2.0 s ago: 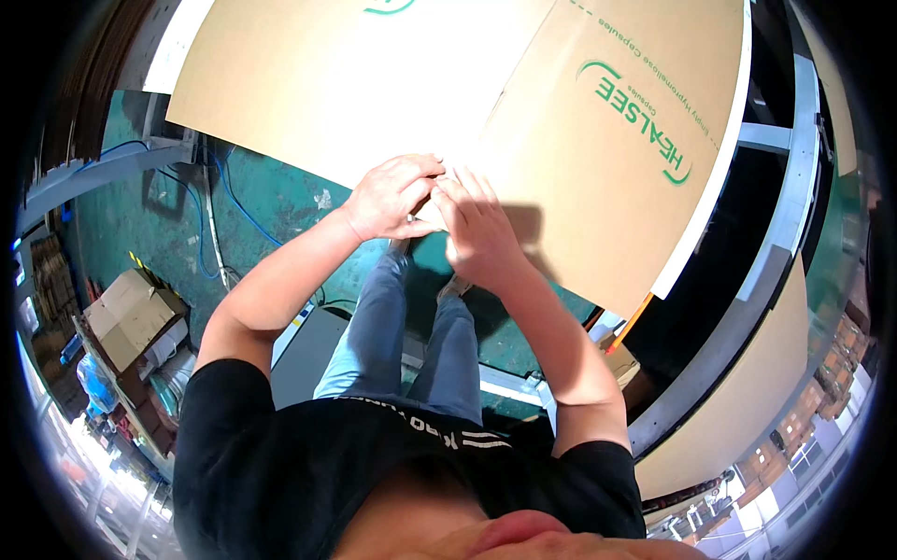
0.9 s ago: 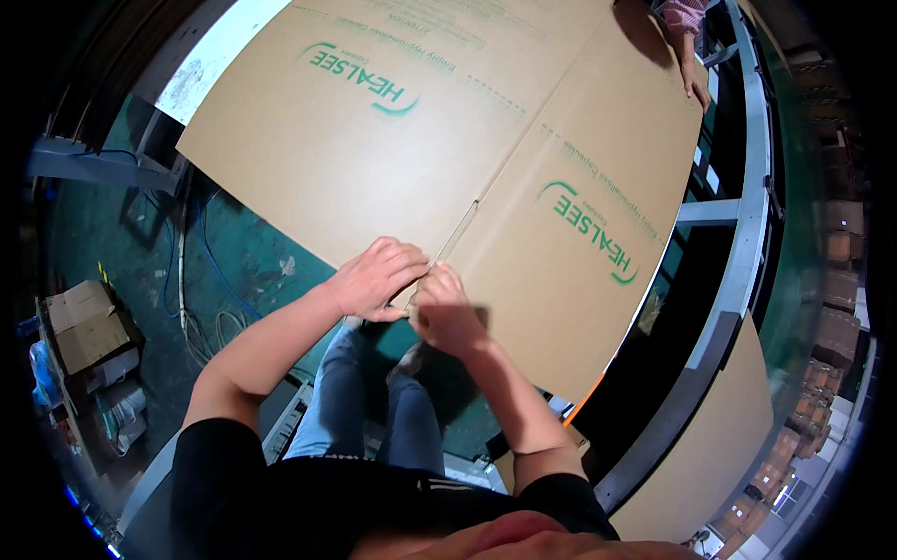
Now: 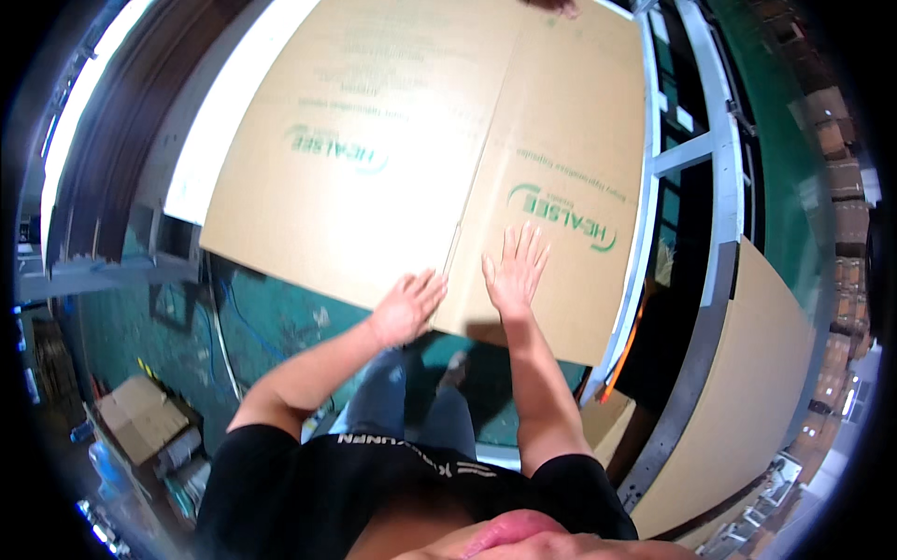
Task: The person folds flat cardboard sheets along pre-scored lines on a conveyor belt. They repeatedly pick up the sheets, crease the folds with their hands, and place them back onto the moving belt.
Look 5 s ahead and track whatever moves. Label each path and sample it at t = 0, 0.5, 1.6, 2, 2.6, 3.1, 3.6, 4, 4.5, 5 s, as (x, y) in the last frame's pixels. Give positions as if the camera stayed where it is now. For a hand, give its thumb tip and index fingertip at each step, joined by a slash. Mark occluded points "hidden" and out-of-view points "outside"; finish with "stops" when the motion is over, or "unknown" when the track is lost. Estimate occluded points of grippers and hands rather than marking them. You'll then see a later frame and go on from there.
HEALSEE printed cardboard sheet: (448, 154) (536, 183) (536, 183) (536, 183) (536, 183) (536, 183) hidden hidden hidden hidden
HEALSEE printed cardboard sheet: (743, 392) (743, 392) (785, 352) (787, 350) (705, 320) (590, 250) (491, 185) (467, 189) (475, 206) (447, 213)
left hand: (427, 324)/(443, 286) (415, 325)/(430, 291) (493, 312)/(496, 285) (669, 357)/(655, 354) (637, 382)/(633, 360) (309, 307)/(310, 277) (353, 295)/(364, 267) (418, 318)/(428, 311) (418, 320)/(424, 314) (418, 323)/(421, 317)
right hand: (490, 255)/(512, 227) (603, 399)/(624, 392) (771, 352)/(763, 341) unknown

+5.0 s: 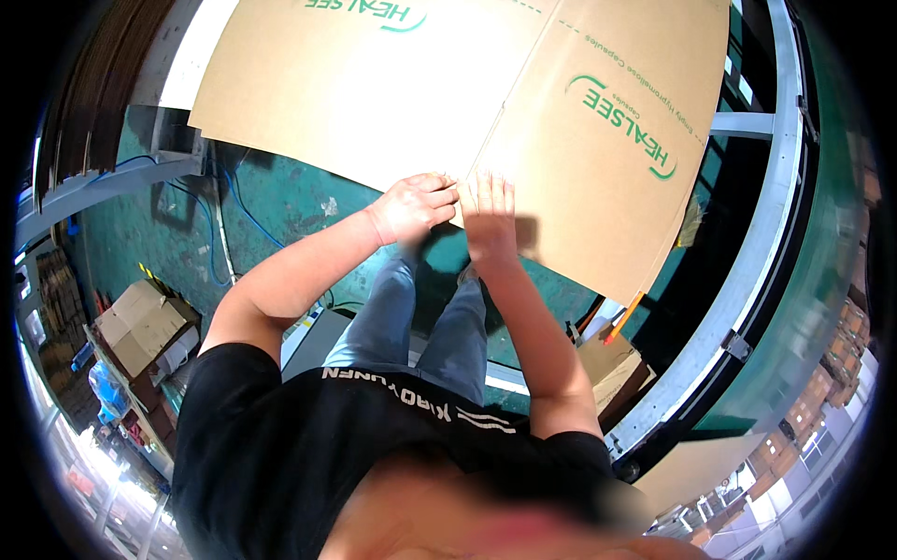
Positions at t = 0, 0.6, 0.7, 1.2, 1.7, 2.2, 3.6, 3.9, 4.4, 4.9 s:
HEALSEE printed cardboard sheet: (491, 98) (505, 106) (505, 104) (499, 46) (497, 31) (577, 44) (565, 62) (546, 48) (588, 60) (622, 82)
HEALSEE printed cardboard sheet: hidden hidden hidden hidden hidden (707, 554) (707, 554) (707, 554) (722, 469) (761, 462)
left hand: (441, 215)/(447, 210) (452, 219)/(448, 181) (452, 221)/(447, 184) (451, 225)/(465, 176) (445, 220)/(472, 181) (431, 201)/(460, 164) (457, 138)/(470, 143) (457, 181)/(462, 158) (460, 185)/(452, 154) (637, 275)/(649, 256)
right hand: (469, 210)/(465, 183) (459, 214)/(457, 207) (461, 216)/(457, 209) (463, 223)/(459, 204) (477, 231)/(474, 204) (645, 375)/(658, 373) (588, 447)/(594, 446) (611, 444)/(617, 442) (591, 468)/(582, 468) (714, 444)/(715, 435)

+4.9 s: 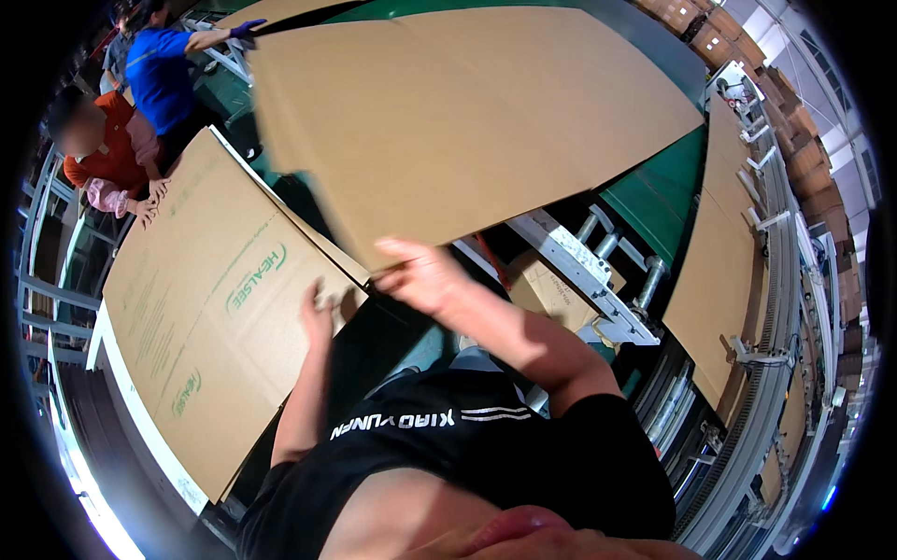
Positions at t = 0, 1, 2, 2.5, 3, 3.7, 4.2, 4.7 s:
HEALSEE printed cardboard sheet: (455, 119) (408, 82) (218, 315) (229, 298) (219, 312) (223, 377) (205, 342) (217, 334)
left hand: (329, 300)/(320, 287) (321, 235)/(315, 231) (217, 476)/(202, 468) (281, 418)/(279, 410) (279, 414)/(276, 410) (282, 415)/(273, 408) (283, 412)/(271, 397) (294, 399)/(280, 384)
right hand: (398, 240)/(393, 240) (519, 116)/(514, 114) (273, 440)/(274, 440) (443, 232)/(439, 233) (355, 259)/(353, 231) (283, 399)/(267, 395) (305, 374)/(281, 357) (335, 244)/(344, 234)

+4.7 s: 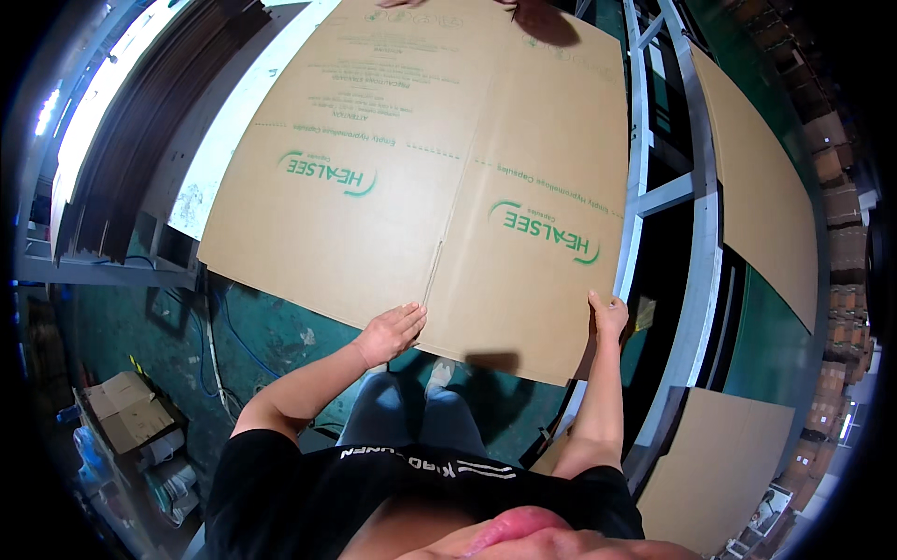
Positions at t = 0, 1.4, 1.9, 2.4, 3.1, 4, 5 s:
HEALSEE printed cardboard sheet: (428, 182) (429, 140) (475, 158) (443, 159) (443, 159) (443, 159) hidden
HEALSEE printed cardboard sheet: (722, 462) (722, 462) (762, 342) (800, 335) (807, 360) (776, 395) (724, 369)
left hand: (413, 340)/(425, 319) (354, 288)/(364, 270) (335, 285)/(342, 267) (373, 323)/(360, 304) (655, 361)/(672, 349) (652, 385)/(647, 361) (606, 416)/(616, 400)
right hand: (593, 293)/(604, 295) (535, 237)/(559, 234) (672, 395)/(692, 389) (691, 340)/(698, 327) (792, 494)/(806, 489) (700, 419)/(692, 411) (600, 416)/(593, 404)

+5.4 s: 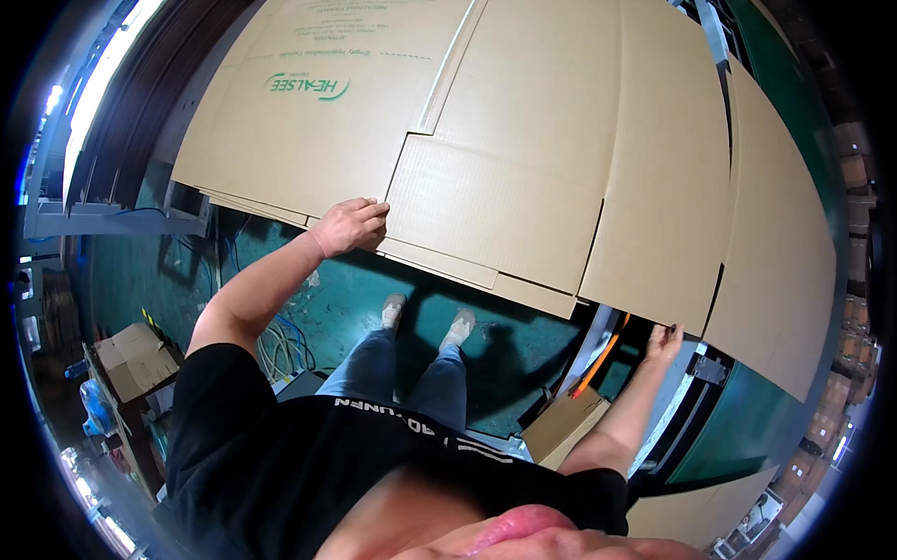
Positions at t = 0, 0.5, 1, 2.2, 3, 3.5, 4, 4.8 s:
HEALSEE printed cardboard sheet: (469, 140) (403, 136) (325, 139) (397, 62) (412, 68) (408, 70) (375, 107) (458, 80)
left hand: (373, 236)/(383, 222) (377, 240)/(385, 228) (382, 243)/(387, 230) (365, 276)/(382, 267) (372, 262)/(394, 247) (379, 279)/(402, 256) (379, 250)/(397, 213) (373, 253)/(388, 226)
right hand: (681, 322)/(675, 320) (647, 283)/(680, 260) (425, 248)/(415, 218) (627, 187)/(610, 191) (633, 188)/(617, 194) (626, 185)/(623, 204) (580, 175)/(609, 171) (396, 217)/(391, 210)

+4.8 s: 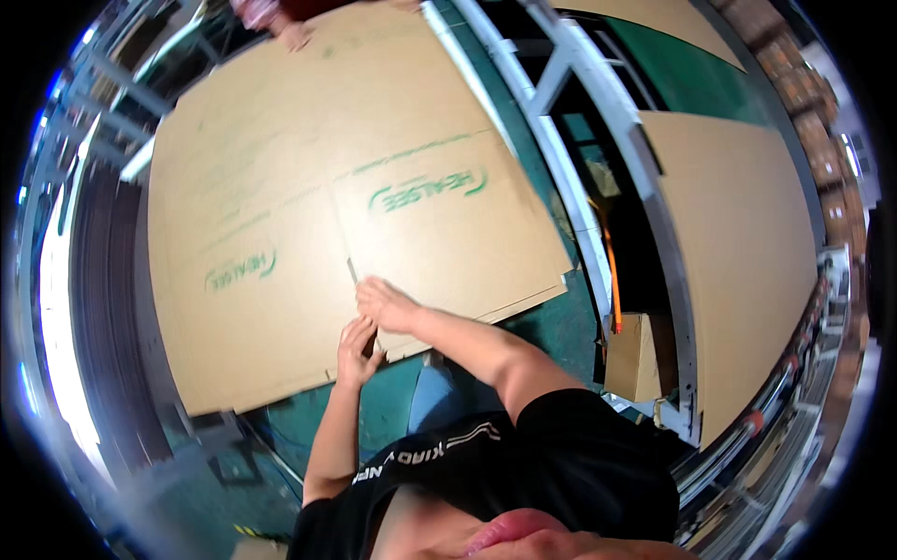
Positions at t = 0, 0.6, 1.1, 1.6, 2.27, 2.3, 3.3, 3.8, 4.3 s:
HEALSEE printed cardboard sheet: (343, 210) (312, 232) (312, 232) (312, 232) (312, 232) (312, 232) hidden hidden hidden
HEALSEE printed cardboard sheet: (736, 245) (726, 214) (848, 266) (744, 154) (723, 186) (718, 195) (428, 238) (473, 252) (358, 328)
left hand: (379, 352)/(374, 324) (375, 338)/(368, 319) (584, 242)/(583, 218) (663, 208)/(651, 197) (452, 270)/(423, 238) (421, 297)/(399, 259) (416, 365)/(419, 354) (406, 358)/(407, 348) (415, 354)/(414, 343)
right hand: (374, 313)/(367, 310) (713, 357)/(708, 360) (783, 238)/(760, 255) (736, 238)/(751, 240) (723, 233)/(719, 215) (714, 243)/(712, 223) (591, 308)/(586, 315) (673, 253)/(683, 240) (485, 340)/(457, 327)

